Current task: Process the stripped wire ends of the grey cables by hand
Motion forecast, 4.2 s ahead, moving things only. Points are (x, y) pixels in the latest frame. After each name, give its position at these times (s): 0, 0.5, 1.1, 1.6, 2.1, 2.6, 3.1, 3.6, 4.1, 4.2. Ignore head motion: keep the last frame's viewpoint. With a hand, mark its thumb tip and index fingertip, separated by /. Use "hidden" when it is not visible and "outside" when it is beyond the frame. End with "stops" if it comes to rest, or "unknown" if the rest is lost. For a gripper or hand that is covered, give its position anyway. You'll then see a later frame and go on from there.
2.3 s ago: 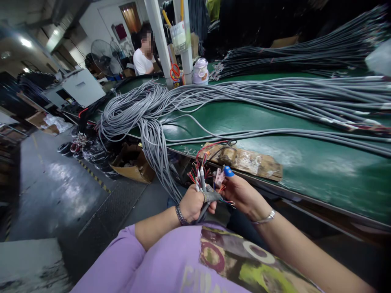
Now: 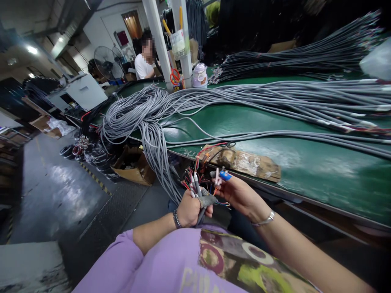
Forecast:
right hand: (220, 172)/(217, 178) (217, 188)/(218, 193) (214, 192)/(215, 196) (210, 191)/(210, 194) (222, 169)/(216, 177) (225, 169)/(217, 177) (219, 193)/(221, 198) (215, 194)/(218, 197) (222, 186)/(223, 195) (227, 177)/(221, 186)

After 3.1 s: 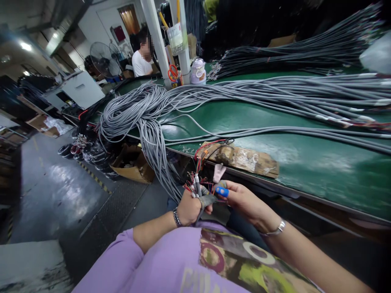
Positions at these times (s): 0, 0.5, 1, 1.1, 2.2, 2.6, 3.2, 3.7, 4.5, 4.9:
bundle of grey cables with stripped ends: (197, 187) (196, 189) (191, 184) (192, 183) (198, 182) (192, 183) (197, 183) (195, 187) (192, 190) (196, 197)
left hand: (217, 194)/(209, 201) (216, 196)/(209, 203) (211, 189)/(204, 197) (212, 188)/(204, 195) (219, 187)/(212, 196) (214, 187)/(208, 196) (217, 183)/(212, 194) (215, 191)/(209, 200) (213, 197)/(208, 202) (217, 213)/(210, 214)
right hand: (218, 190)/(220, 194) (214, 191)/(216, 194) (221, 183)/(221, 191) (226, 174)/(220, 182) (228, 164)/(214, 173) (223, 165)/(215, 171) (224, 164)/(213, 171) (229, 175)/(218, 185) (227, 194)/(221, 194) (203, 203)/(206, 205)

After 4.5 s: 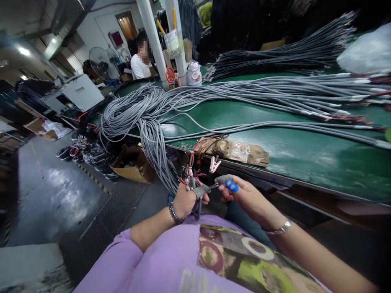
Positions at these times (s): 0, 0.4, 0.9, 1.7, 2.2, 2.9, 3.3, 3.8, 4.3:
bundle of grey cables with stripped ends: (191, 181) (195, 187) (184, 182) (186, 176) (198, 171) (198, 175) (193, 175) (195, 175) (198, 182)
left hand: (211, 185)/(206, 191) (214, 199)/(208, 202) (201, 183)/(200, 191) (201, 178)/(199, 185) (215, 179)/(210, 182) (215, 183)/(209, 187) (211, 177)/(207, 182) (213, 176)/(210, 184) (218, 187)/(213, 197)
right hand: (223, 182)/(217, 184) (201, 191)/(205, 193) (201, 183)/(204, 187) (221, 174)/(215, 184) (220, 159)/(212, 171) (224, 156)/(213, 166) (220, 158)/(211, 165) (221, 157)/(212, 165) (211, 183)/(215, 186)

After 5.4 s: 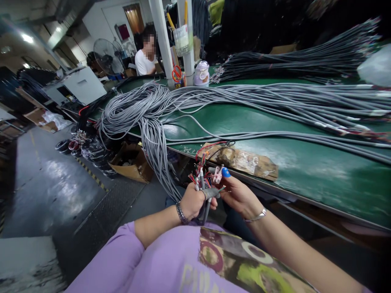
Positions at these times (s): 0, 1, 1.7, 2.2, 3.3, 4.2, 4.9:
bundle of grey cables with stripped ends: (201, 183) (201, 180) (196, 188) (197, 182) (195, 187) (191, 190) (188, 189)
left hand: (220, 187)/(217, 196) (220, 186)/(215, 193) (216, 196)/(210, 204) (217, 188)/(213, 195) (215, 194)/(210, 202) (211, 196)/(208, 204) (204, 192)/(205, 207)
right hand: (222, 166)/(215, 175) (222, 166)/(215, 173) (224, 182)/(218, 189) (223, 168)/(221, 178) (226, 177)/(216, 185) (219, 193)/(216, 197) (206, 193)/(208, 197)

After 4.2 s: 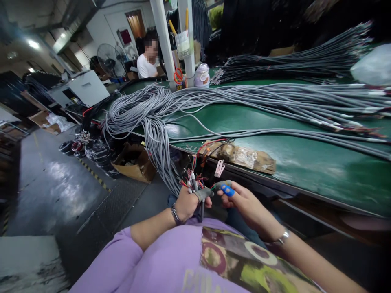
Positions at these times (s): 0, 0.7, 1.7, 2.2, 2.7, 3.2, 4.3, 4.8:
bundle of grey cables with stripped ends: (194, 184) (191, 183) (197, 176) (201, 175) (196, 179) (200, 178) (197, 178) (194, 181)
left hand: (212, 188)/(210, 197) (206, 185)/(207, 200) (214, 180)/(210, 188) (219, 181)/(214, 188) (216, 183)/(212, 192) (219, 179)/(216, 190) (215, 177)/(214, 188) (211, 181)/(211, 196)
right hand: (220, 186)/(217, 190) (207, 185)/(210, 190) (223, 167)/(218, 176) (225, 160)/(215, 168) (224, 163)/(216, 169) (225, 161)/(214, 170) (224, 162)/(217, 167) (219, 186)/(217, 187)

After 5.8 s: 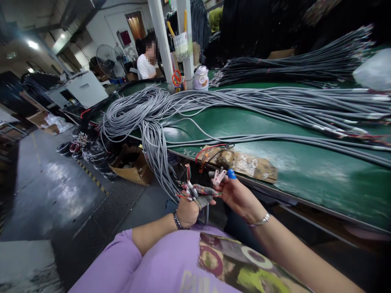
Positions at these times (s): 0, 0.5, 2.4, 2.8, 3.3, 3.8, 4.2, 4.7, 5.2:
bundle of grey cables with stripped ends: (192, 190) (195, 191) (176, 190) (193, 198) (192, 196) (187, 193) (185, 192) (189, 194) (188, 195)
left hand: (212, 196)/(213, 194) (216, 195)/(216, 194) (197, 196)/(201, 191) (215, 207)/(211, 213) (209, 202)/(207, 213) (203, 197)/(201, 206) stops
right hand: (228, 170)/(218, 180) (226, 169)/(216, 177) (223, 200)/(222, 200) (207, 201)/(208, 200) (202, 197)/(207, 200) (204, 198)/(209, 202) (204, 199)/(208, 202) (202, 194)/(205, 200) (205, 196)/(207, 199)

